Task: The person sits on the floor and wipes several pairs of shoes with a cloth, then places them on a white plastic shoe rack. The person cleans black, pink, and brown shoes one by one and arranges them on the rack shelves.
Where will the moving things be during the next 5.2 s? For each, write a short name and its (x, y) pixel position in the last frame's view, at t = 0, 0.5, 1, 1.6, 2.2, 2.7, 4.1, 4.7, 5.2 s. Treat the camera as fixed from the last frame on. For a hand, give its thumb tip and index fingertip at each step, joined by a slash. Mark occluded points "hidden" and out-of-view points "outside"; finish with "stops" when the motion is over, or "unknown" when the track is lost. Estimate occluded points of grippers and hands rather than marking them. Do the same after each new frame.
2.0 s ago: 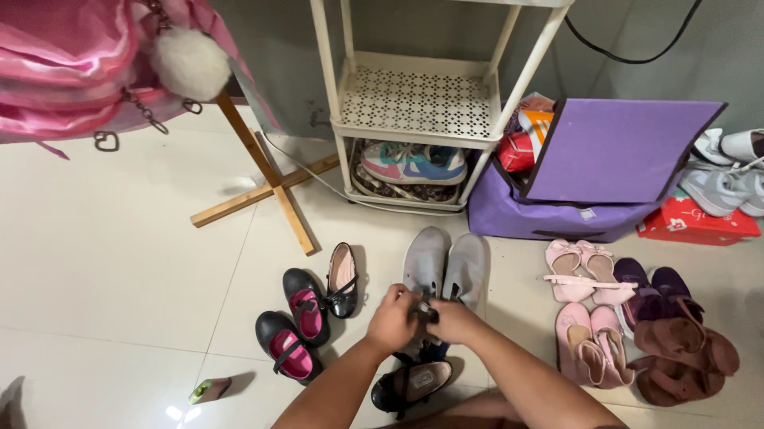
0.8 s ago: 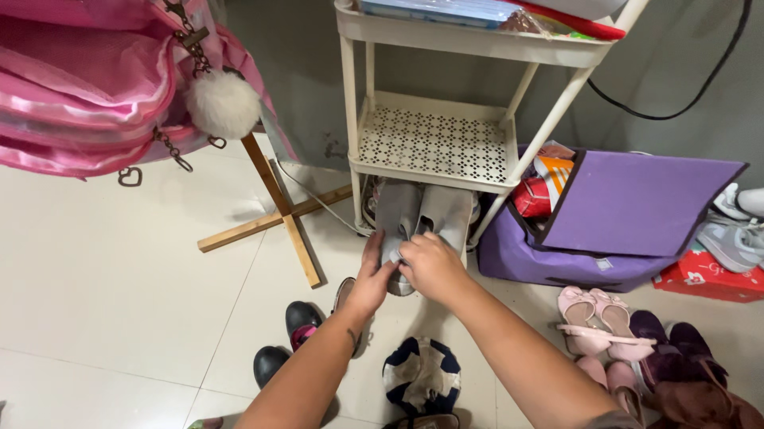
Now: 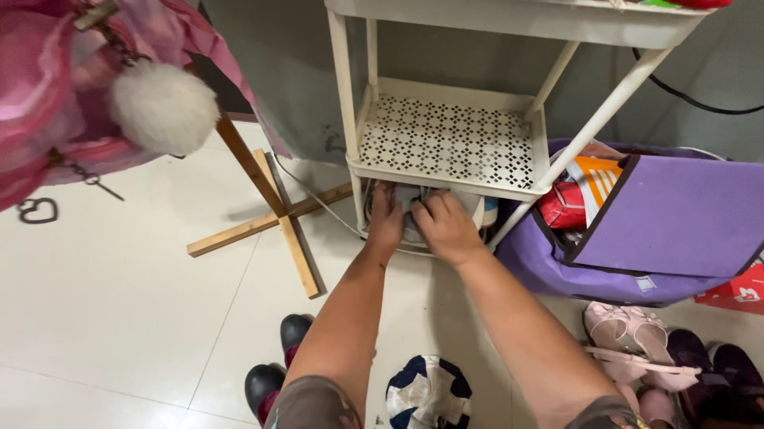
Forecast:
gray sneaker: (405, 205) (414, 215) (397, 205) (388, 204) (388, 210) (386, 215) (428, 202) (425, 197) hidden
gray sneaker: (466, 207) (452, 212) (426, 206) (420, 205) (426, 211) (423, 212) hidden hidden hidden
left hand: (400, 201)/(392, 175) (402, 191)/(395, 176) (414, 222)/(393, 183) (410, 223)/(373, 194) (397, 236)/(377, 205) (394, 226)/(385, 222) (444, 209)/(437, 201) (449, 212)/(442, 206) (436, 249)/(431, 207)
right hand: (422, 221)/(415, 204) (442, 238)/(476, 207) (416, 233)/(459, 188) (409, 229)/(454, 186) (413, 248)/(460, 193) (425, 242)/(442, 204) (480, 206)/(483, 190) (469, 221)/(447, 197) (460, 208)/(456, 188)

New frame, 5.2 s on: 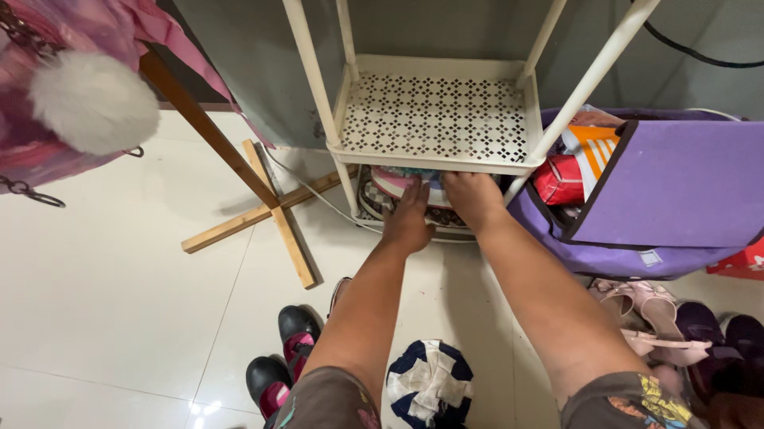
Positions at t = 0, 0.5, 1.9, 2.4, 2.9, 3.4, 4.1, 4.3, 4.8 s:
gray sneaker: hidden hidden hidden (422, 177) (404, 183) (398, 179) (407, 176) stops
left hand: (431, 230)/(423, 186) (414, 221)/(419, 185) (406, 236)/(416, 197) (405, 230)/(400, 190) (339, 254)/(337, 219) (350, 280)/(349, 243) (400, 286)/(401, 248) (395, 290)/(397, 252) (388, 305)/(391, 267)
right hand: (453, 185)/(448, 165) (488, 190)/(465, 167) (459, 204)/(451, 174) (457, 223)/(447, 201) (446, 219)/(436, 198) (441, 199)/(416, 186) (443, 202)/(421, 184) (443, 196)/(423, 173) (450, 199)/(429, 178)

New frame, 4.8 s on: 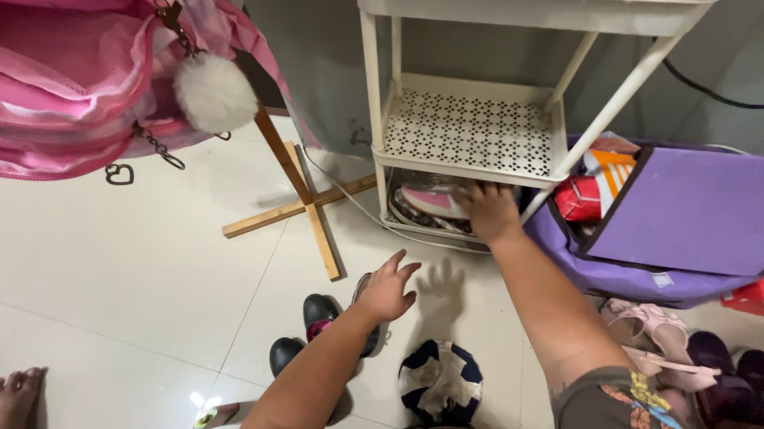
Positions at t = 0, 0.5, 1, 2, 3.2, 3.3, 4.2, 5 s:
gray sneaker: (437, 186) (429, 190) (421, 188) (414, 204) hidden hidden hidden hidden
left hand: (411, 298)/(416, 264) (403, 303)/(408, 268) (402, 304)/(407, 270) (425, 246)/(407, 212) (465, 228)/(462, 192) (456, 236)/(452, 199) (418, 316)/(415, 281) (483, 356)/(492, 319)
right hand: (474, 209)/(456, 189) (465, 218)/(439, 198) (463, 203)/(449, 179) (425, 221)/(435, 204) (494, 170)/(503, 162) (489, 178)/(501, 166) (488, 333)/(498, 294) (643, 398)/(657, 360)

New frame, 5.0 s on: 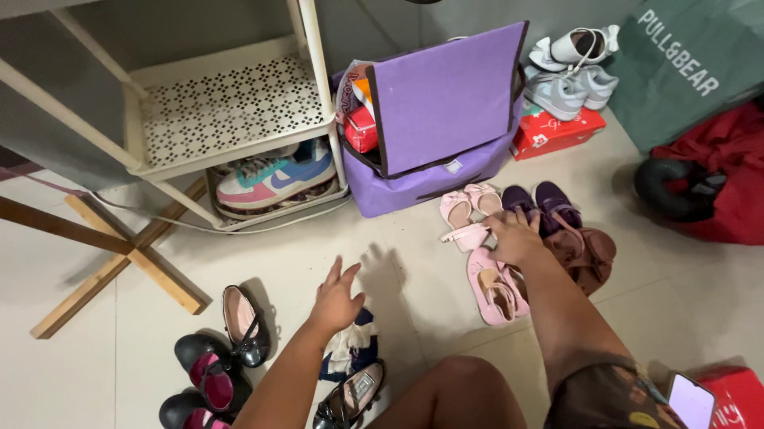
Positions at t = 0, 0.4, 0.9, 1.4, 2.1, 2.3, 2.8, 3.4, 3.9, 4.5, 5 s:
navy and white cloth: (350, 347) (350, 347) (350, 347) (350, 347) (350, 347) (350, 347) (334, 335) (306, 265) (259, 235) (288, 211) (292, 300)
black strap shoe with pink lining: (195, 415) (195, 415) (195, 415) (195, 415) (195, 415) (195, 415) (195, 417) (205, 315) (278, 288) (286, 274) (263, 242)
pair of light pink bow sandals: (473, 216) (469, 217) (428, 244) (416, 255) stops
pink ankle-strap flat shoe: (489, 287) (489, 287) (489, 287) (484, 295) (465, 296) (466, 299) (469, 305) stops
pink ankle-strap flat shoe: (517, 290) (517, 290) (517, 290) (513, 272) (495, 269) (504, 287) stops
left hand: (362, 299)/(357, 264) (352, 312)/(347, 279) (357, 316)/(351, 284) (339, 325)/(333, 290) (294, 364)/(292, 341) (245, 395)/(241, 379) outside/(211, 422) (228, 377)/(217, 356) (288, 352)/(290, 339) (287, 343)/(286, 332) (269, 322)/(258, 296)
right hand: (488, 257)/(487, 224) (461, 247)/(463, 217) (433, 273)/(430, 246) (538, 337)/(521, 312) (490, 297)/(484, 272) (396, 307)/(382, 278) (326, 372)/(308, 323) (303, 267)/(305, 238) (264, 263)/(253, 245) (292, 223)/(289, 215) (291, 307)/(282, 267)

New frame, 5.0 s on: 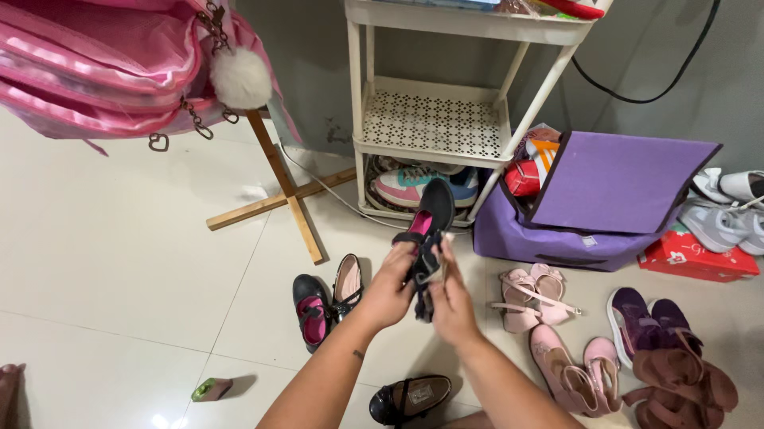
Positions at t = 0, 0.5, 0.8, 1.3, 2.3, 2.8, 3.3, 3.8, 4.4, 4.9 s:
navy and white cloth: (426, 276) (431, 234) (440, 257) (446, 247) (504, 213) (498, 198) (503, 188) (442, 200) (465, 164) (485, 181)
black strap shoe with pink lining: (429, 223) (421, 210) (431, 224) (428, 247) (470, 231) (448, 223) (452, 219) (426, 240) (442, 228) (440, 219)
left hand: (416, 278)/(418, 256) (424, 269)/(420, 250) (428, 274)/(435, 248) (427, 269)/(439, 248) (448, 256)/(464, 250) (415, 277)/(423, 270) (431, 245)/(411, 200) (435, 261)/(404, 204) (442, 257)/(410, 201) (426, 254)/(415, 207)
right hand: (434, 277)/(440, 245) (436, 233)/(443, 202) (452, 258)/(449, 235) (443, 280)/(440, 251) (506, 208)/(479, 199) (505, 179)/(488, 184) (485, 195)/(485, 171) (452, 244)/(427, 215) (465, 188)/(450, 156) (483, 176)/(478, 170)

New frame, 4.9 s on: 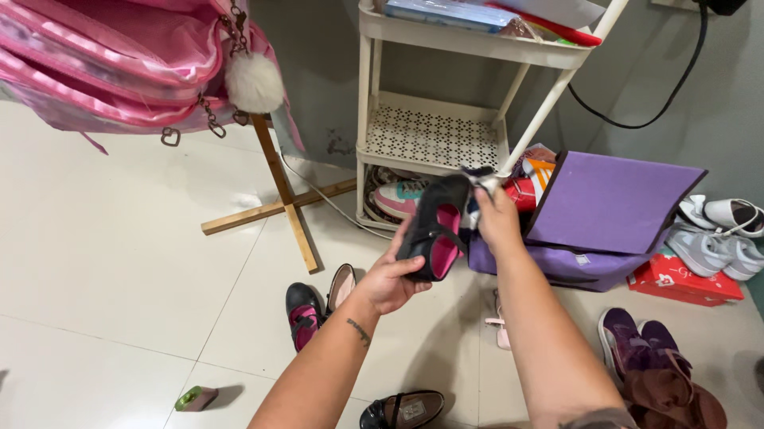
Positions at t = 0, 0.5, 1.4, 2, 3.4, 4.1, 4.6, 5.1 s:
navy and white cloth: (481, 194) (480, 234) (472, 232) (458, 206) (458, 217) (428, 294) (428, 336) (428, 336)
black strap shoe with pink lining: (437, 229) (411, 210) (428, 218) (428, 232) (445, 277) (404, 220) (401, 251) (427, 156)
left hand: (423, 263)/(413, 217) (416, 235)/(415, 214) (400, 225)/(436, 221) (400, 235)/(433, 236) (425, 252)/(446, 265) (374, 227)/(402, 220) (378, 256)/(400, 254) (380, 275)/(384, 265)
right hand: (480, 189)/(475, 183) (483, 232)/(476, 217) (471, 244)/(469, 209) (462, 237)/(459, 207) (442, 245)/(436, 229) (436, 280)/(429, 277) (409, 300)/(423, 261) (434, 200)/(439, 173)

